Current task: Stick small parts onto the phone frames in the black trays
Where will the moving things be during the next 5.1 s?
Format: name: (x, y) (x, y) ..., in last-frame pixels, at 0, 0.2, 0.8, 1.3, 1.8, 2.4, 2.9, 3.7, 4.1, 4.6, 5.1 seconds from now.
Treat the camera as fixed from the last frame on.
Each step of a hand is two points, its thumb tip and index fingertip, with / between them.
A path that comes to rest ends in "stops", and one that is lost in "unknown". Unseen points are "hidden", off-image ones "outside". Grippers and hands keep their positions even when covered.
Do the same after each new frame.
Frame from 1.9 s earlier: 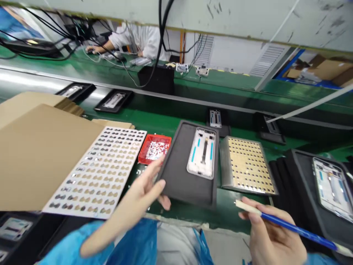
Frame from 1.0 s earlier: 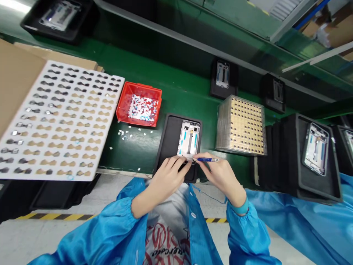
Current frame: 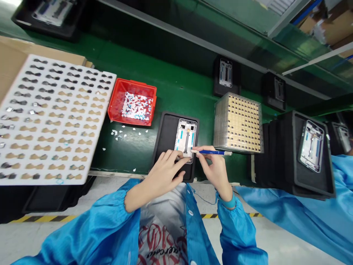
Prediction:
blue pen-shaped tool: (211, 152) (212, 152) (150, 127) outside (148, 96) (207, 116) (206, 116) (193, 126) (280, 129) (260, 114) (236, 145)
black tray with phone frame: (176, 145) (176, 145) (176, 145) (176, 145) (176, 145) (176, 145) (176, 145) (177, 150) (195, 108) (205, 60) (205, 60)
left hand: (180, 168)/(189, 159) (182, 171)/(190, 159) (124, 164)/(136, 151) (38, 138)/(39, 127) (96, 149)/(113, 146) (182, 141)/(187, 129) (183, 141)/(186, 130) (168, 176)/(173, 177) (186, 129)/(189, 128) (200, 129)/(205, 128) (202, 144)/(195, 147)
right hand: (198, 152)/(193, 151) (198, 151)/(193, 151) (114, 144)/(104, 142) outside (116, 109)/(141, 111) (193, 116)/(193, 120) (193, 117)/(192, 120) (189, 126)/(190, 127) (245, 125)/(242, 124) (239, 118)/(240, 122) (211, 145)/(214, 143)

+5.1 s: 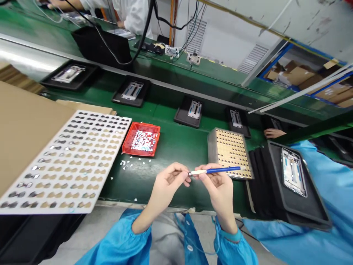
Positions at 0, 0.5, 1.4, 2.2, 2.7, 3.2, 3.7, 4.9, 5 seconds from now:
blue pen-shaped tool: (216, 170) (202, 174) (196, 172) hidden hidden hidden (206, 192) (196, 190) (200, 186)
black tray with phone frame: (131, 91) (131, 91) (131, 91) (147, 91) (161, 124) (186, 186) (176, 176) (169, 177) (169, 177)
left hand: (191, 171)/(188, 173) (183, 177)/(184, 179) (135, 147)/(140, 150) (138, 94)/(130, 91) unknown
right hand: (198, 171)/(202, 170) (193, 177)/(192, 174) (185, 172)/(185, 171) unknown

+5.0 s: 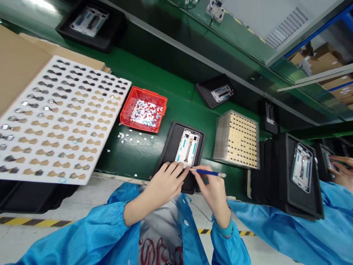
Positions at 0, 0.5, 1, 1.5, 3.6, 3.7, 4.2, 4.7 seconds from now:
blue pen-shaped tool: (207, 172) (220, 173) (188, 161) (23, 150) hidden (234, 168) (215, 140) (203, 128)
left hand: (181, 179)/(189, 167) (187, 184)/(190, 167) (165, 188)/(171, 176) (34, 182)/(28, 175) (147, 104)/(155, 106) (147, 107)/(156, 108) (141, 108)/(149, 108) (147, 137)/(162, 144)
right hand: (196, 170)/(194, 170) (202, 169)/(204, 169) (141, 166)/(148, 153) (29, 160)/(22, 160) unknown

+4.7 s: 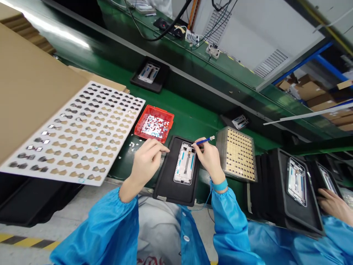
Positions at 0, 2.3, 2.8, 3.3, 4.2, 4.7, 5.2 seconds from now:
blue pen-shaped tool: (204, 141) (206, 121) (273, 167) (271, 166) (222, 189) (216, 187) (206, 182)
black tray with phone frame: (179, 171) (221, 112) (226, 109) stops
black tray with phone frame: (150, 74) hidden hidden (188, 166) stops
right hand: (193, 144)/(193, 145) (198, 124)/(196, 121) (252, 161)/(247, 160) (251, 158)/(245, 158) (200, 180)/(199, 178) (200, 179)/(199, 178) (196, 178)/(191, 176)

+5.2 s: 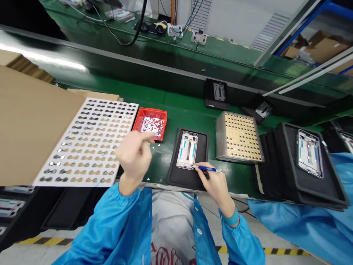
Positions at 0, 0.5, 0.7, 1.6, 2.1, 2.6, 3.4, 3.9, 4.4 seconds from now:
blue pen-shaped tool: (207, 169) (200, 169) (200, 169) (145, 158) (52, 163) (111, 149) (208, 129) (203, 126) (195, 133)
left hand: (142, 137)/(158, 133) (179, 174)/(191, 165) (179, 176)/(191, 166) (120, 178)/(128, 170) (47, 177)/(61, 179) (65, 180)/(67, 179) (172, 156)/(173, 160) (152, 125)/(157, 123) (154, 125)/(160, 124)
right hand: (197, 166)/(193, 166) (195, 167)/(190, 168) (195, 166)/(190, 167) (129, 164)/(122, 164) (60, 169)/(51, 171) (81, 160)/(94, 160) (196, 130)/(197, 131) (195, 131)/(196, 132) (192, 133)/(191, 134)

